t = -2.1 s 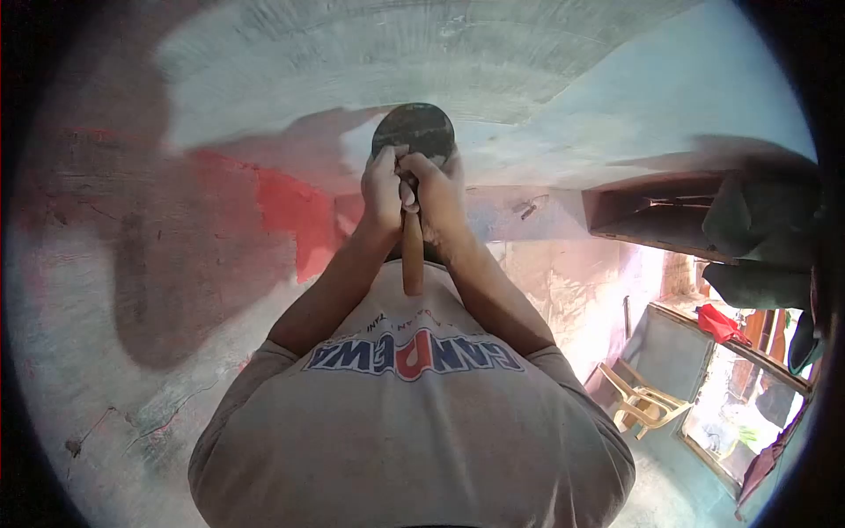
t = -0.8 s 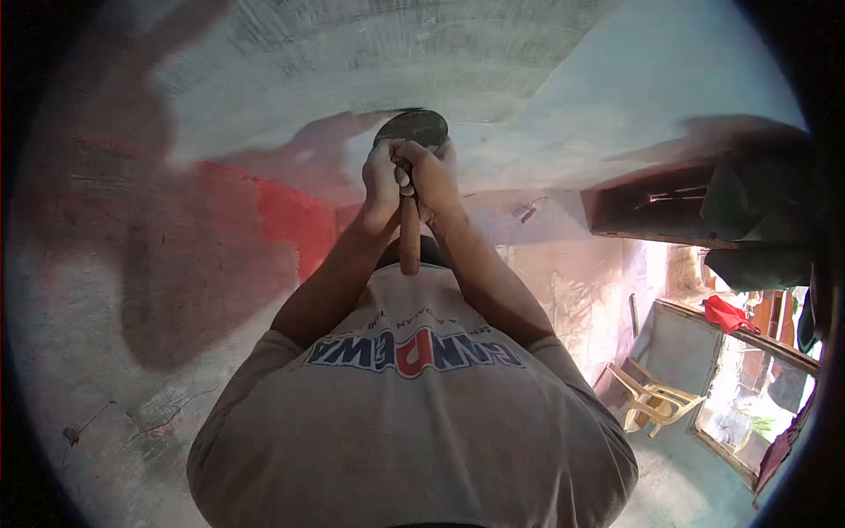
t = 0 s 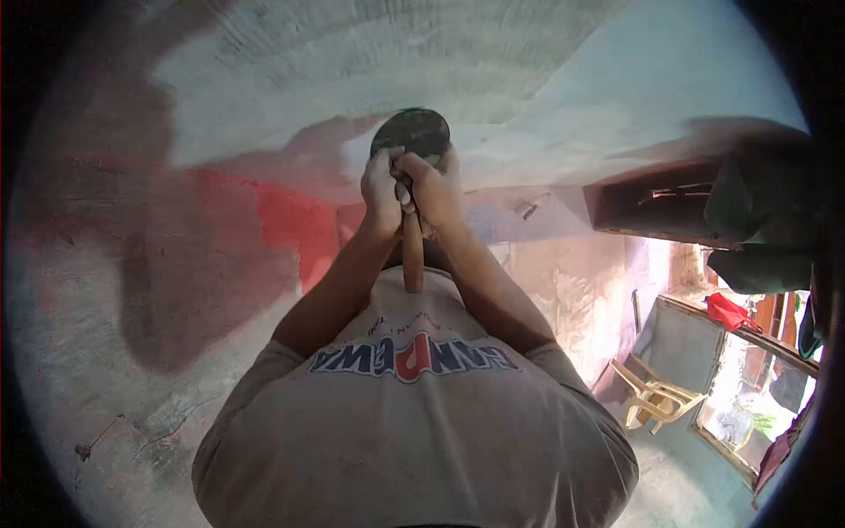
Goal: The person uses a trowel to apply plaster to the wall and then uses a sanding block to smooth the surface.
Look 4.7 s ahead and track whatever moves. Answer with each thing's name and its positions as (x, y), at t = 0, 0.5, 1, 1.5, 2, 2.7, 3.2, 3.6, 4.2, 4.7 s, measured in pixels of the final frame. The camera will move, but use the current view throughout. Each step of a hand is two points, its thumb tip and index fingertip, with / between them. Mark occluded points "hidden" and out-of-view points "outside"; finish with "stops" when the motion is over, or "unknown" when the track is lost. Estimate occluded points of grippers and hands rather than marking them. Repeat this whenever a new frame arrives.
round-tipped trowel with wooden handle: (411, 140) (413, 147) (419, 147) (417, 147) (411, 139) (404, 145) (394, 128) (398, 133) (402, 132) (409, 138)
left hand: (383, 155)/(403, 156) (386, 152)/(406, 154) (394, 153)/(413, 160) (397, 152)/(414, 166) (380, 144)/(404, 149) (373, 156)/(393, 162) (368, 139)/(390, 145) (374, 141)/(395, 148) (377, 144)/(401, 147) (381, 146)/(407, 154)
right hand: (405, 158)/(401, 159) (404, 163)/(401, 167) (410, 164)/(408, 171) (408, 161)/(409, 162) (398, 153)/(396, 157) (392, 165)/(392, 166) (384, 146)/(380, 154) (389, 146)/(387, 153) (397, 153)/(394, 156) (402, 158)/(398, 159)

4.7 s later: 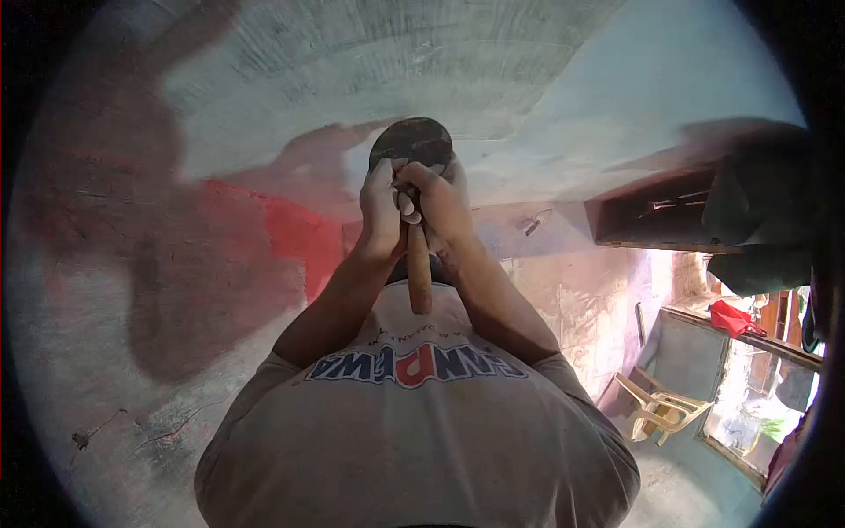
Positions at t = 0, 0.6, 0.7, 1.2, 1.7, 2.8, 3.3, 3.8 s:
round-tipped trowel with wooden handle: (411, 149) (410, 149) (410, 152) (413, 149) (423, 147) (418, 148) (422, 151) (430, 151)
right hand: (404, 167)/(400, 168) (405, 174)/(402, 180) (403, 165)/(400, 172) (407, 164)/(407, 162) (417, 165)/(414, 168) (408, 167)/(409, 167) (413, 167)/(411, 168) (421, 171)/(419, 171)

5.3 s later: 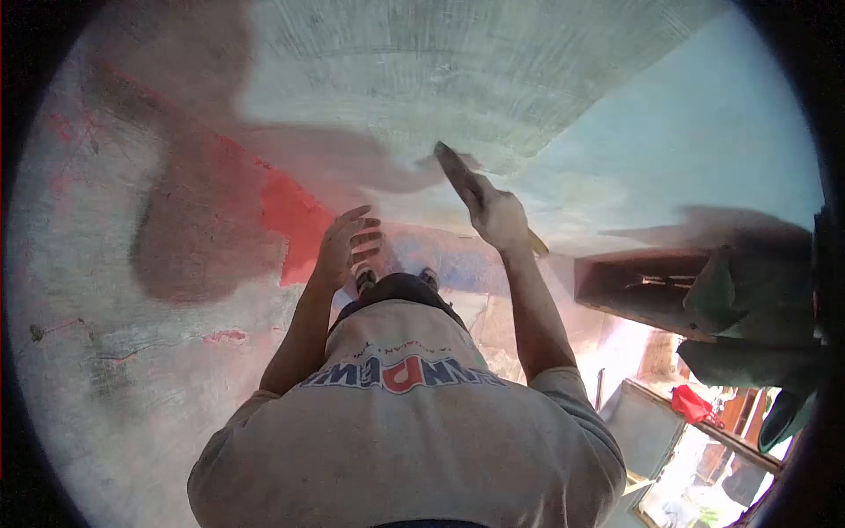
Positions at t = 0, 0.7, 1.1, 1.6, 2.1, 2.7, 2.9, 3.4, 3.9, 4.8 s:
round-tipped trowel with wooden handle: (465, 182) (448, 187) (436, 180) (425, 173) (357, 207) (331, 163) (331, 159) (333, 154) (333, 155) (338, 159)
left hand: (357, 219)/(366, 210) (327, 240)/(334, 230) (326, 247)/(332, 238) (321, 246)/(327, 236) (327, 202)/(357, 213) (325, 168)/(332, 184) (324, 164)/(330, 179) (324, 157)/(330, 168) (322, 161)/(325, 175) (324, 165)/(327, 177)
right hand: (469, 195)/(471, 182) (451, 195)/(449, 179) (447, 192)/(446, 179) (434, 186)/(435, 173) (355, 216)/(356, 208) (328, 176)/(324, 187) (328, 174)/(325, 179) (328, 164)/(327, 168) (323, 171)/(324, 170) (327, 173)/(327, 173)

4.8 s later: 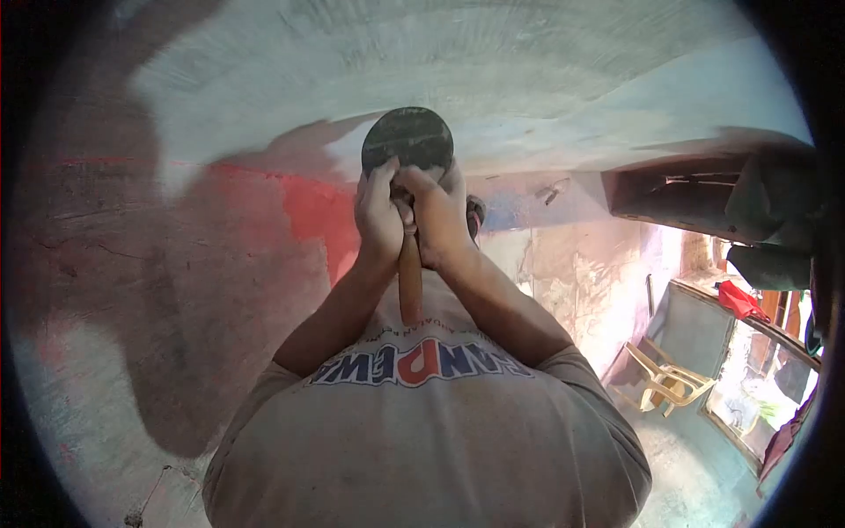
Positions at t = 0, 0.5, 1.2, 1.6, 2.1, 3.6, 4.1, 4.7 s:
round-tipped trowel with wooden handle: (408, 149) (410, 153) (410, 154) (412, 152) (414, 149) (416, 157) (420, 159) (426, 169)
left hand: (388, 161)/(399, 175) (388, 166)/(399, 180) (392, 164)/(402, 173) (388, 168)/(399, 177) (393, 162)/(403, 171) (393, 163)/(404, 171) (398, 166)/(407, 182) (403, 178)/(414, 189)
right hand: (401, 170)/(402, 170) (404, 172)/(408, 183) (406, 172)/(408, 170) (407, 172)/(409, 172) (409, 171)/(411, 169) (406, 171)/(407, 174) (412, 173)/(412, 183) (418, 186)/(419, 193)

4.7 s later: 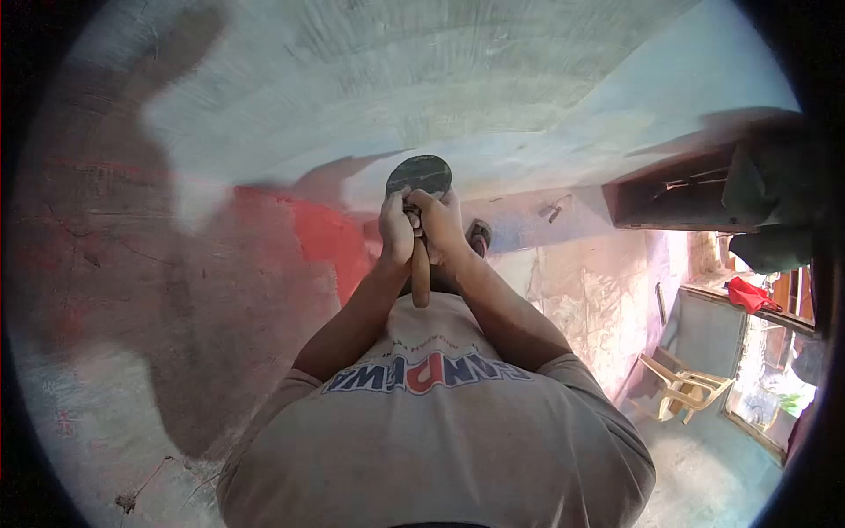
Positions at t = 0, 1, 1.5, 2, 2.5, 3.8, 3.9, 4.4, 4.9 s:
round-tipped trowel with wooden handle: (419, 181) (387, 149) (386, 158) (391, 159) (390, 167) (397, 169) stops
left hand: (399, 191)/(409, 200) (388, 163)/(397, 173) (387, 165)/(393, 180) (396, 165)/(399, 175) (392, 179)/(398, 182) (396, 180)/(403, 181) (397, 178)/(402, 182) (392, 175)/(395, 182) (396, 176)/(403, 174)
right hand: (411, 196)/(412, 201) (384, 170)/(383, 166) (380, 180)/(379, 175) (388, 177)/(390, 167) (388, 188)/(386, 189) (393, 186)/(392, 179) stops

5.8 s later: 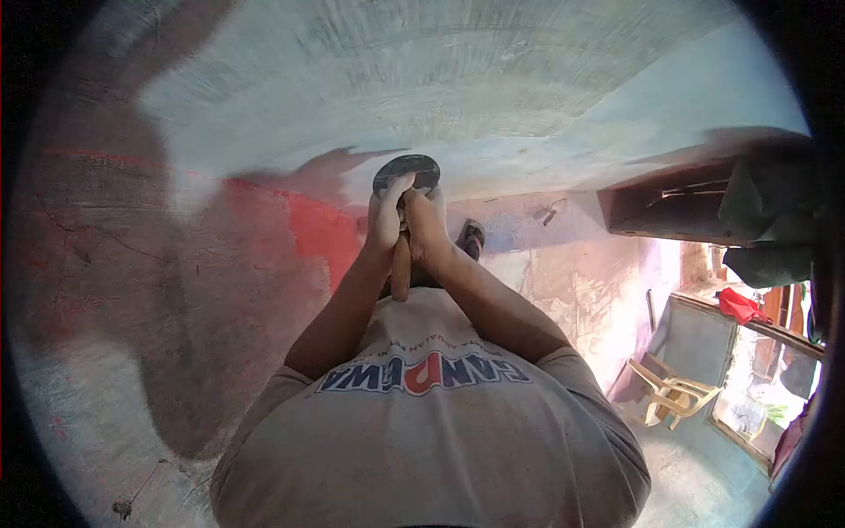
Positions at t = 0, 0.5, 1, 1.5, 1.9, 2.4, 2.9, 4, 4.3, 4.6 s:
round-tipped trowel with wooden handle: (405, 169) (383, 157) (389, 158) (380, 167) (383, 164) (383, 168) (388, 170) stops
left hand: (404, 178)/(414, 176) (390, 171)/(397, 161) (392, 169)/(402, 161) (387, 173)/(395, 160) (390, 177)/(399, 168) (388, 181)/(393, 163) (396, 190)/(401, 180) stops
right hand: (397, 187)/(395, 180) (376, 185)/(372, 171) (382, 188)/(379, 169) (377, 192)/(373, 171) (380, 185)/(372, 178) (379, 197)/(377, 180) (383, 203)/(379, 179) (388, 197)/(382, 185) stops

